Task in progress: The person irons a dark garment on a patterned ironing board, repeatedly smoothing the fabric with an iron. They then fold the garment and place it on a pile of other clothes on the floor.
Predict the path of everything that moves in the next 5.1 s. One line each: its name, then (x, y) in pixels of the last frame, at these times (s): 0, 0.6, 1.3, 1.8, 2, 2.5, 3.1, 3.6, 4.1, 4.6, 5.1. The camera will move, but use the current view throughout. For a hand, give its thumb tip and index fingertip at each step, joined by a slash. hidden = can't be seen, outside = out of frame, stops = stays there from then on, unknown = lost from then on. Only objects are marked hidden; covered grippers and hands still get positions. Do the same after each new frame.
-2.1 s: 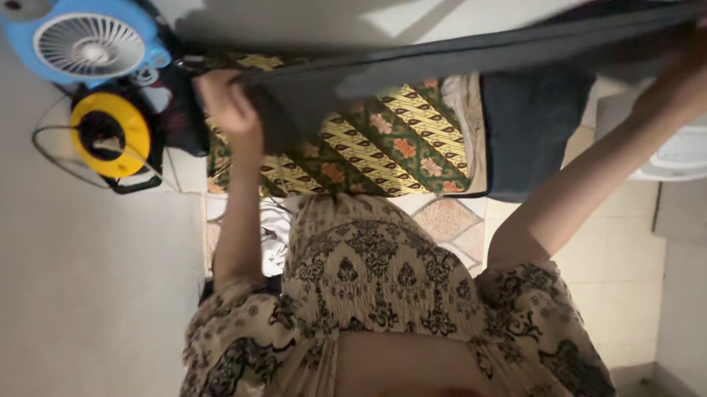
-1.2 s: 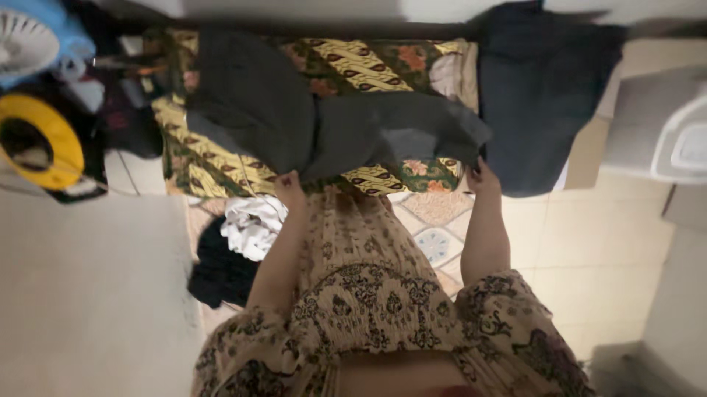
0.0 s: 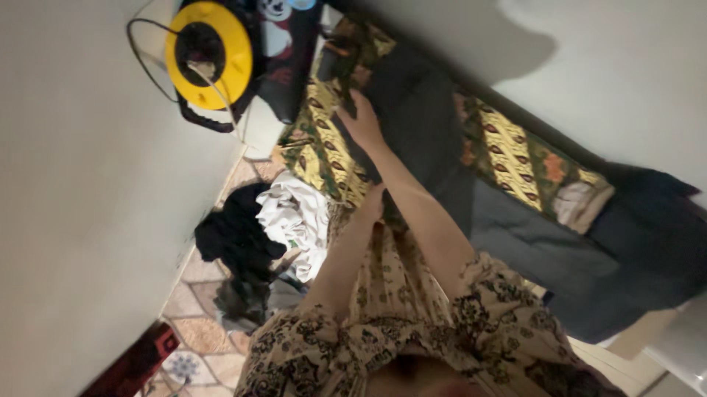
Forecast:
dark grey trousers: (458, 182) (455, 183) (440, 163) (427, 172) (425, 176) (401, 157) (399, 165) (385, 150) (399, 143) (437, 153) (428, 164)
black and silver clothes iron: (342, 55) (344, 42) (420, 189) (479, 237) (485, 249) (486, 258) (483, 272) (507, 297) (510, 303) (513, 287) (501, 251)
left hand: (391, 178)/(392, 169) (342, 189)/(345, 184) (346, 102)/(342, 100) (377, 133)/(366, 115) (372, 128)/(368, 113) (288, 111)/(257, 80) (382, 101)/(389, 88) (485, 242)/(495, 239) (519, 234)/(518, 228) (383, 123)/(383, 116) (285, 121)/(279, 108)
right hand: (341, 109)/(353, 91) (336, 83)/(344, 69) (409, 226)/(416, 219) (461, 262)/(465, 258) (468, 270)/(470, 266) (471, 272)/(471, 268) (480, 277)/(474, 277) (493, 304)/(487, 302) (490, 301)/(479, 299) (501, 275)/(494, 272) (502, 234)/(494, 237)

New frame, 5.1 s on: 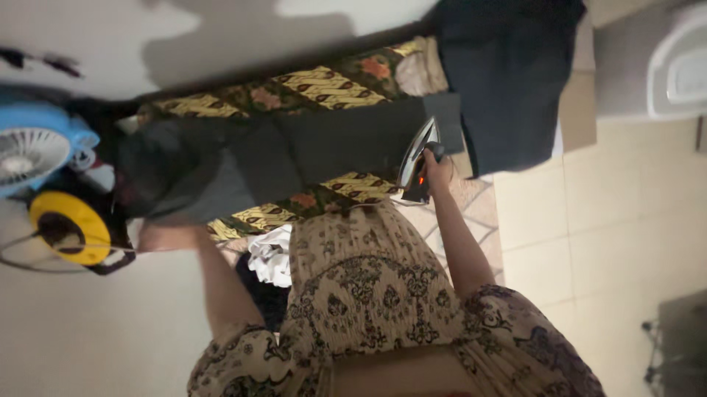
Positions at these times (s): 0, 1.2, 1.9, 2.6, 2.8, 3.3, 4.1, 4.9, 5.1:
dark grey trousers: (271, 157) (290, 98) (300, 100) (292, 144) (294, 141) (290, 138) (298, 148) stops
black and silver clothes iron: (419, 164) (365, 159) (365, 166) (397, 111) (386, 122) (418, 114) (401, 122) (405, 137) (442, 118)
left hand: (164, 215)/(146, 210) (421, 91)/(441, 77) (443, 93)/(443, 94) (324, 177)/(325, 169) (317, 190)/(325, 172) (329, 171)/(329, 169) (334, 176)/(333, 173) stops
right hand: (425, 149)/(425, 157) (344, 163)/(357, 162) (343, 164)/(356, 165) (383, 113)/(398, 119) (382, 120)/(395, 122) (420, 105)/(435, 116) (394, 107)/(412, 117) (401, 123)/(419, 126) (436, 102)/(458, 111)

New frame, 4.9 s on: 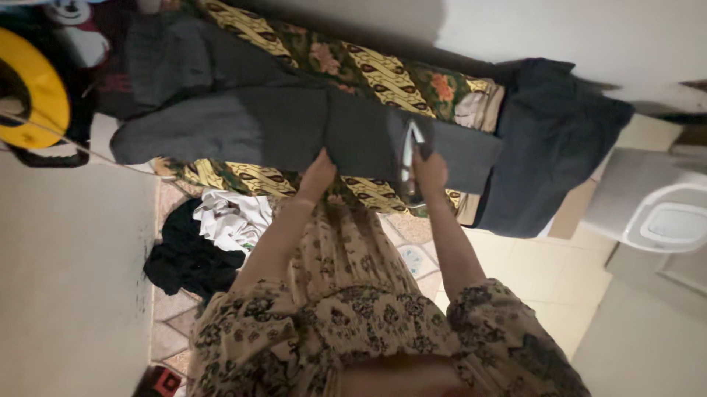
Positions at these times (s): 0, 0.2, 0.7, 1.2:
black and silver clothes iron: (414, 160) (453, 157) (406, 154) (417, 169)
left hand: (332, 168)/(327, 164) (332, 168)/(326, 165) (337, 149)/(340, 136) (295, 145)/(291, 134)
right hand: (418, 147)/(429, 154) (455, 141)/(468, 156) (405, 144)/(414, 147) (412, 159)/(418, 165)

